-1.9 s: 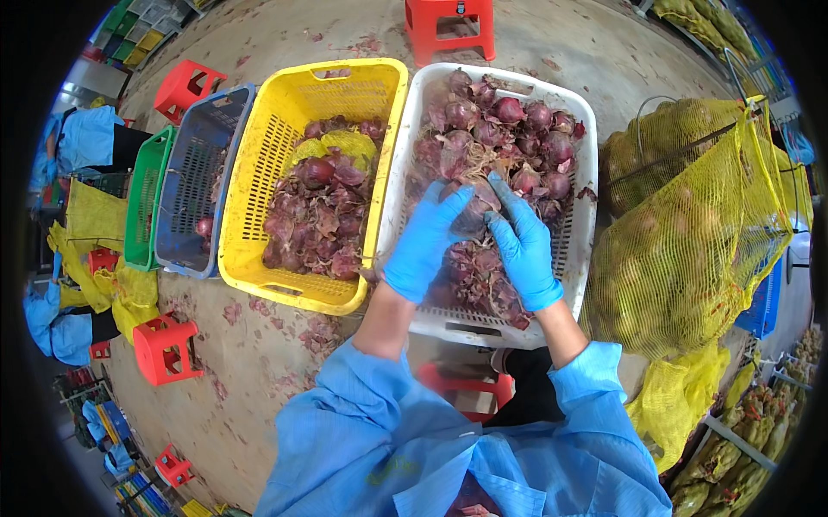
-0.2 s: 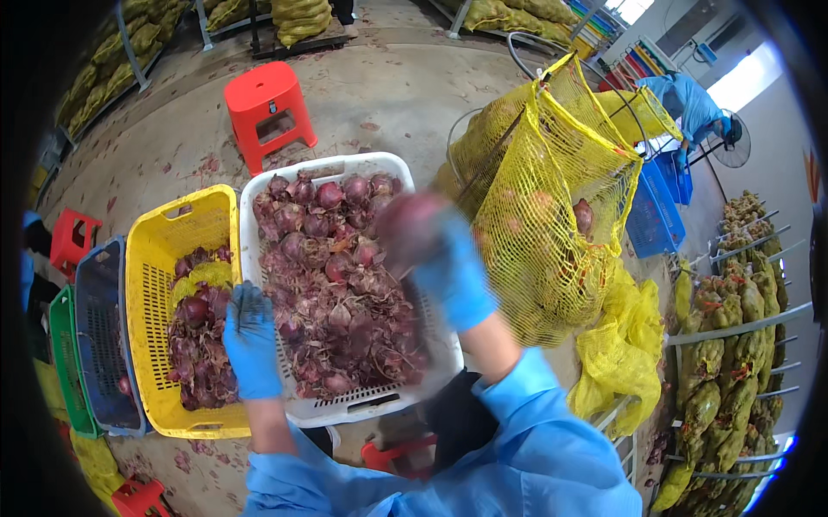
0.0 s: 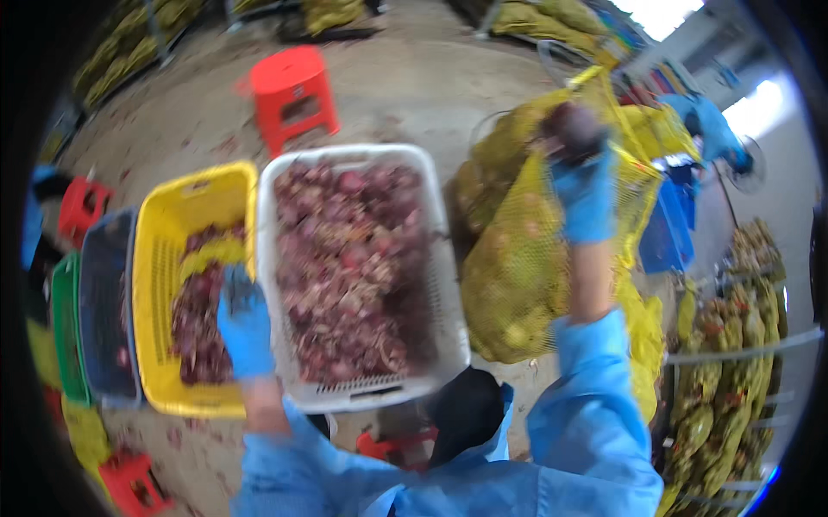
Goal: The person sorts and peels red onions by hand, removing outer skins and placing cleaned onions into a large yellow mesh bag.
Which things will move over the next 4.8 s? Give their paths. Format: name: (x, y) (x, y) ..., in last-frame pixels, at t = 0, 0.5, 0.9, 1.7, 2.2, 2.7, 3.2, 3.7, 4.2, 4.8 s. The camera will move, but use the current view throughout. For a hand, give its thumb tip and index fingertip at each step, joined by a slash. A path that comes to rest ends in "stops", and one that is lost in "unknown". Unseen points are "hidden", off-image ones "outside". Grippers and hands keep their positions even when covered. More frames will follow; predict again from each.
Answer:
red onion: hidden hidden hidden (321, 300) (321, 294) (448, 259) (563, 216) (619, 139) hidden hidden
left hand: (223, 289)/(229, 269) (199, 291)/(221, 262) (229, 304)/(246, 282) (346, 321)/(297, 268) (294, 289)/(321, 269) (323, 294)/(340, 281) (325, 295)/(341, 285) (310, 298)/(324, 286) (256, 290)/(271, 274) (278, 304)/(291, 292)
right hand: (596, 142)/(579, 130) (338, 294)/(335, 281) (308, 317)/(302, 287) (335, 299)/(333, 275) (407, 264)/(420, 233) (475, 247)/(453, 232) (594, 213)/(567, 189) (662, 133)/(631, 122) (371, 260)/(372, 238) (346, 286)/(352, 267)

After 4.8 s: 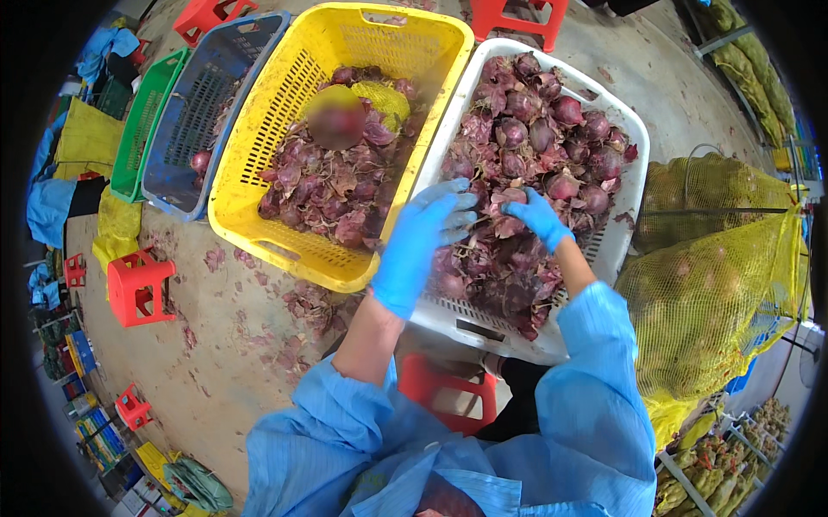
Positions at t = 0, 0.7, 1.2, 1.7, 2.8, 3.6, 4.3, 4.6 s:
red onion: hidden (532, 226) (535, 230) (523, 224) (522, 219) (506, 206) (539, 230) (551, 250)
left hand: (450, 193)/(463, 185) (548, 257)/(525, 176) (533, 217)/(530, 198) (523, 211)/(520, 186) (542, 236)/(517, 177) (473, 182)/(494, 167) (541, 234)/(534, 187) (530, 238)/(544, 215)
right hand: (503, 205)/(513, 188) (558, 242)/(562, 210) (533, 258)/(570, 211) (576, 236)/(579, 216) (545, 244)/(555, 236) (527, 244)/(553, 201) (522, 255)/(559, 194) (534, 281)/(557, 208)

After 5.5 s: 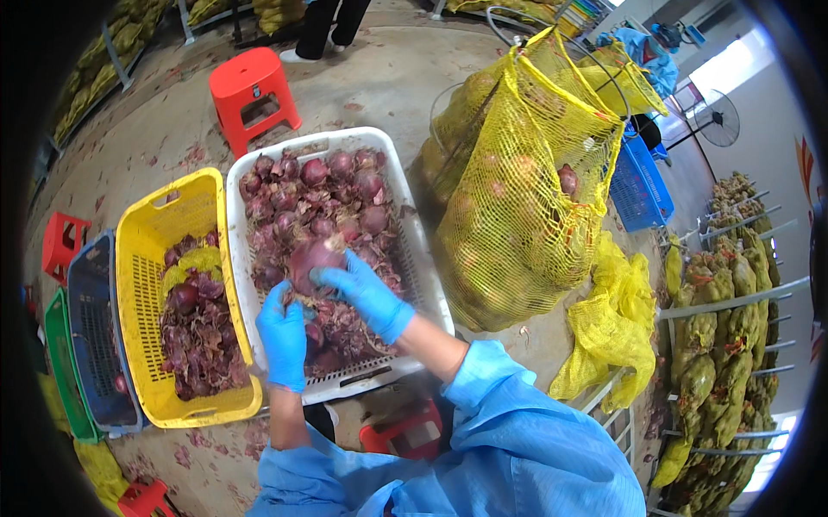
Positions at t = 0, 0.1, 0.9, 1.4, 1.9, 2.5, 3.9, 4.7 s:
red onion: (317, 268) (321, 265) (536, 65) stops
red onion: hidden hidden hidden hidden hidden hidden (295, 283) (362, 247)
left hand: (297, 304)/(295, 281) (299, 306)/(301, 285) (187, 321)/(199, 314) (207, 317)/(217, 300) (215, 311)/(227, 289) (234, 302)/(245, 281) (276, 274)/(287, 253) (317, 284)/(283, 247)
right hand: (319, 272)/(315, 252) (328, 262)/(323, 244) (385, 221)/(379, 226) (290, 284)/(286, 266) (357, 326)/(338, 319) (277, 310)/(273, 293) (316, 301)/(325, 238) (382, 216)/(357, 224)

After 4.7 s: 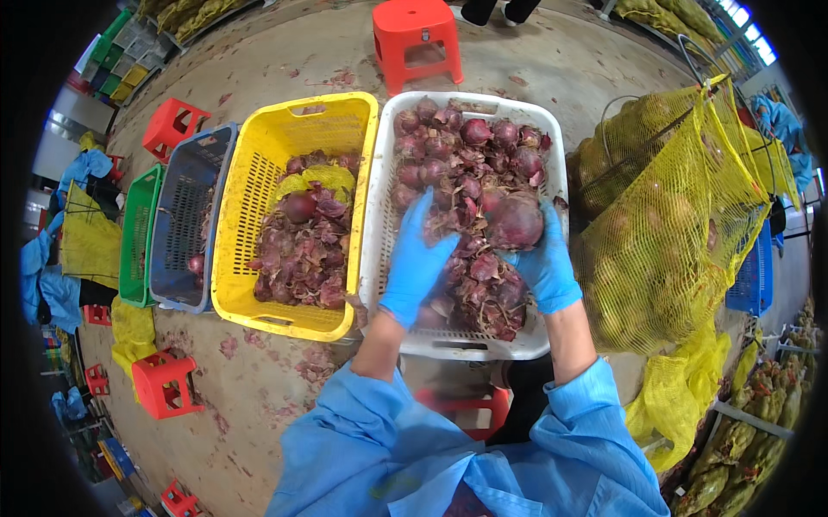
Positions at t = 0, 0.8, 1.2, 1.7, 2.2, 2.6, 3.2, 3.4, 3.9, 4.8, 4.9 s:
red onion: (514, 222) (464, 242) (457, 238) (448, 240) (446, 239) (456, 244) (438, 232) (442, 236) (437, 228) (456, 261) (455, 245)
left hand: (457, 242)/(435, 194) (445, 226)/(458, 211) (438, 224)/(444, 205) (428, 222)/(443, 212) (435, 231)/(435, 213) (446, 234)/(450, 214) (412, 219)/(430, 206) (431, 223)/(435, 208) (407, 214)/(439, 203) (440, 230)/(480, 228) (427, 227)/(459, 223)
right hand: (545, 201)/(514, 198) (466, 244)/(471, 206) (461, 237)/(467, 209) (450, 248)/(458, 218) (458, 239)/(459, 223) (495, 220)/(499, 214) (477, 228)/(484, 193) (457, 248)/(454, 214) (503, 213)/(504, 210) (528, 217)/(538, 189) (504, 226)/(519, 180)

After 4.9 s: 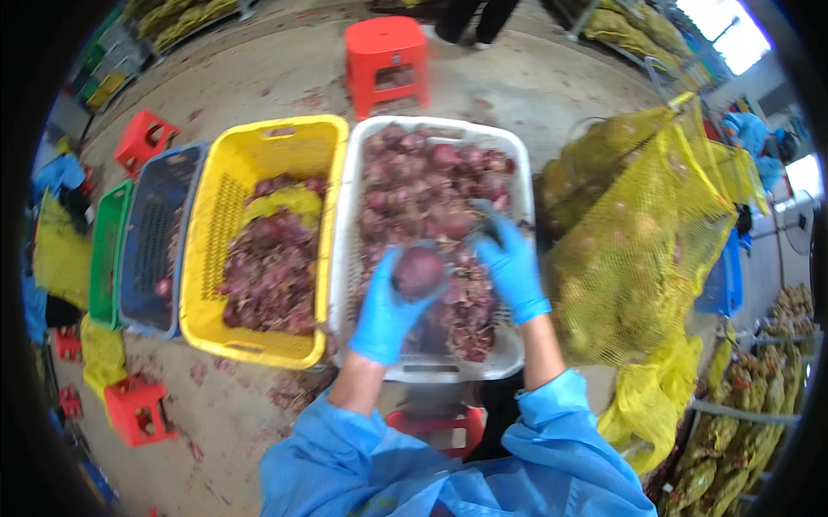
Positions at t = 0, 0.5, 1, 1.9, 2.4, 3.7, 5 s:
red onion: (419, 273) (605, 181) hidden hidden hidden hidden hidden
red onion: hidden hidden hidden (415, 271) (400, 259) (683, 129) hidden
left hand: (391, 257)/(422, 251) (398, 261)/(416, 255) (393, 251)/(416, 246) (404, 262)/(406, 246) (395, 259)/(388, 233) (410, 291)/(404, 268) (427, 278)/(411, 242)
right hand: (466, 251)/(478, 205) (636, 176)/(609, 160) (514, 182)/(519, 160) (434, 254)/(418, 229) (414, 272)/(418, 231) (699, 115)/(705, 109) (461, 243)/(446, 243)

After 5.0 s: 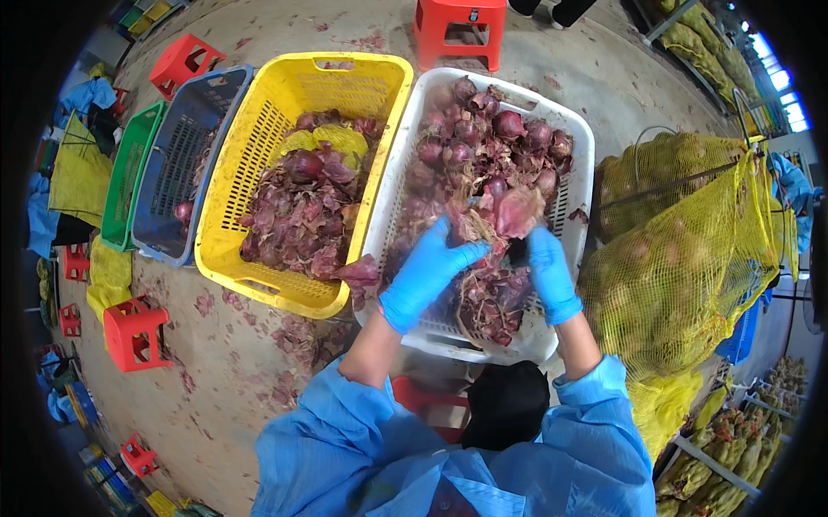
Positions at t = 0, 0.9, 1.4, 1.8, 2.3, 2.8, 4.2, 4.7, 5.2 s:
red onion: (476, 230) (437, 210) (492, 208) (443, 213) (424, 199) (439, 218) (463, 242) (463, 200) (449, 215)
left hand: (489, 250)/(477, 207) (423, 203)/(444, 185) (426, 202)/(432, 192) (417, 193)/(440, 180) (436, 197)/(427, 171) (442, 207)/(440, 190) (433, 219)/(462, 205) (455, 219)/(456, 186) (439, 232)/(436, 217)
right hand: (530, 221)/(509, 216) (432, 243)/(443, 161) (523, 191)/(485, 193) (487, 211)/(493, 183) (461, 222)/(464, 215) (512, 202)/(516, 204) (487, 207)/(477, 203) (487, 197)/(475, 179) (430, 233)/(460, 184)

